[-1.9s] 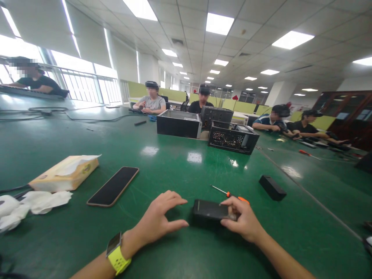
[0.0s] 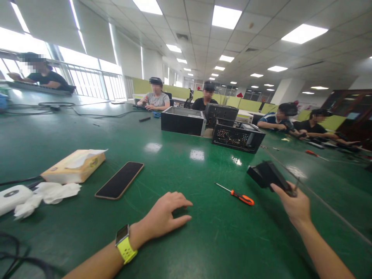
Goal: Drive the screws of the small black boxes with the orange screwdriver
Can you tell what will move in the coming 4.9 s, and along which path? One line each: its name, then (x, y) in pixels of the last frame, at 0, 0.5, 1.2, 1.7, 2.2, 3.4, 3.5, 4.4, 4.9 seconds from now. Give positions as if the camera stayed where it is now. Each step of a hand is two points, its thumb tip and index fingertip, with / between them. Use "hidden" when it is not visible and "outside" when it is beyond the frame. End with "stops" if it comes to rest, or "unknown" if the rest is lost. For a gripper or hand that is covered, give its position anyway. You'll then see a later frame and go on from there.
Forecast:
small black box: (272, 177) (205, 226) (205, 222) (202, 221) (205, 221) stops
orange and black screwdriver: (237, 195) (237, 195) (239, 191) (244, 193) (245, 203) (234, 192) (234, 193) (232, 192) (233, 196)
clear-handled tester screwdriver: (295, 188) (232, 216) (237, 205) stops
left hand: (190, 218)/(193, 206) (199, 245)/(201, 219) (198, 229)/(201, 212) stops
right hand: (273, 186)/(279, 185) (222, 231)/(218, 211) (242, 195)/(241, 192) (252, 193)/(249, 191) (251, 200)/(248, 198) (242, 192)/(233, 181) (242, 191)/(234, 181) (241, 191)/(231, 179) (238, 194)/(232, 181)

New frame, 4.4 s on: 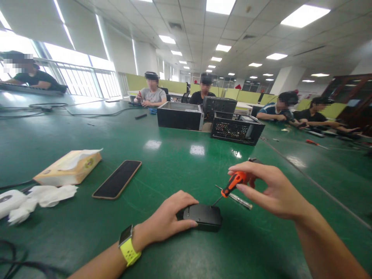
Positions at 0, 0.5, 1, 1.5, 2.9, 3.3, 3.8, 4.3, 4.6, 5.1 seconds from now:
orange and black screwdriver: (230, 188) (231, 192) (230, 190) (230, 189) (230, 192) (231, 193) (230, 188) (234, 194) (233, 191) (237, 196)
right hand: (241, 185)/(230, 173) (237, 188)/(231, 175) (236, 186)/(231, 173) (238, 184)/(231, 171) (235, 187)/(229, 174) (236, 188)/(229, 175) (236, 185)/(228, 170) (232, 196)/(244, 192) (242, 189)/(235, 181) (237, 187)/(260, 196)

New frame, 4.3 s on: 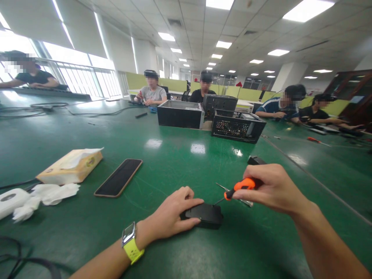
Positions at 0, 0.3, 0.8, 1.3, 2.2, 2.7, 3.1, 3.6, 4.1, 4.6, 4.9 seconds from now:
orange and black screwdriver: (234, 191) (233, 189) (238, 194) (229, 199) (229, 199) (226, 200) (230, 205) (227, 199) (229, 202) (226, 199) (228, 202)
right hand: (232, 193)/(244, 189) (242, 187)/(235, 178) (237, 184)/(261, 193) (229, 190)/(247, 197) (229, 190)/(247, 197) (237, 200)/(225, 189) (233, 202)/(229, 193) (239, 196)/(228, 186) (236, 200)/(230, 187) stops

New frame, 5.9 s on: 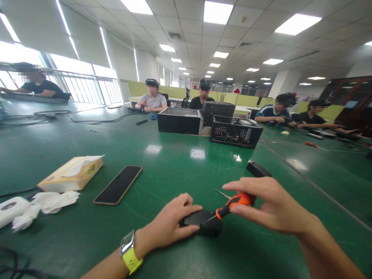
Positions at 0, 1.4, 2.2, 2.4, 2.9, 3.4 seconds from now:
orange and black screwdriver: (226, 209) (226, 210) (240, 193) stops
clear-handled tester screwdriver: (225, 195) (225, 195) (225, 195) (235, 202) (242, 225) (233, 227)
right hand: (234, 208)/(224, 192) (233, 209)/(229, 201) (241, 199)/(243, 196) (238, 206)/(240, 205) (251, 222)/(251, 222) (239, 235)/(240, 234)

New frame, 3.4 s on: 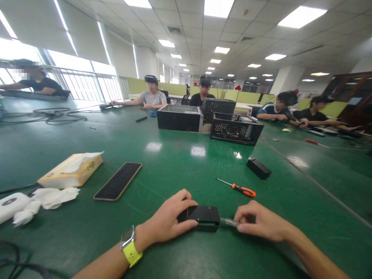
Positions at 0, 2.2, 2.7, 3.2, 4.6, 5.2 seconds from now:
small black box: (259, 168) (259, 168) (259, 168) (259, 168) (259, 169) (200, 211)
small black box: (201, 218) hidden hidden (282, 179) (285, 179) (285, 179)
clear-handled tester screwdriver: (230, 222) hidden hidden (302, 180) (266, 171) (223, 214)
left hand: (198, 224)/(200, 208) (191, 214)/(195, 192) (191, 214)/(196, 193) (191, 216)/(196, 195) (194, 219)/(198, 201) (193, 222)/(195, 199)

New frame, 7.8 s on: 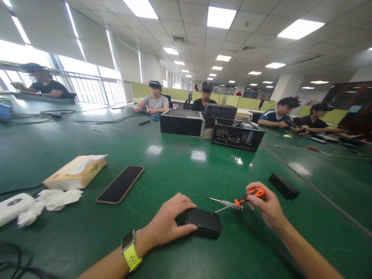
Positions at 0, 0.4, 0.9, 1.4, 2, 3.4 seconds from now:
orange and black screwdriver: (242, 201) (238, 193) (233, 197) (236, 200) (230, 194) (222, 203)
right hand: (247, 195)/(247, 189) (252, 184)/(247, 175) (235, 183)/(232, 176) (239, 190)/(234, 183) (240, 193)/(231, 181) (230, 195)/(229, 192)

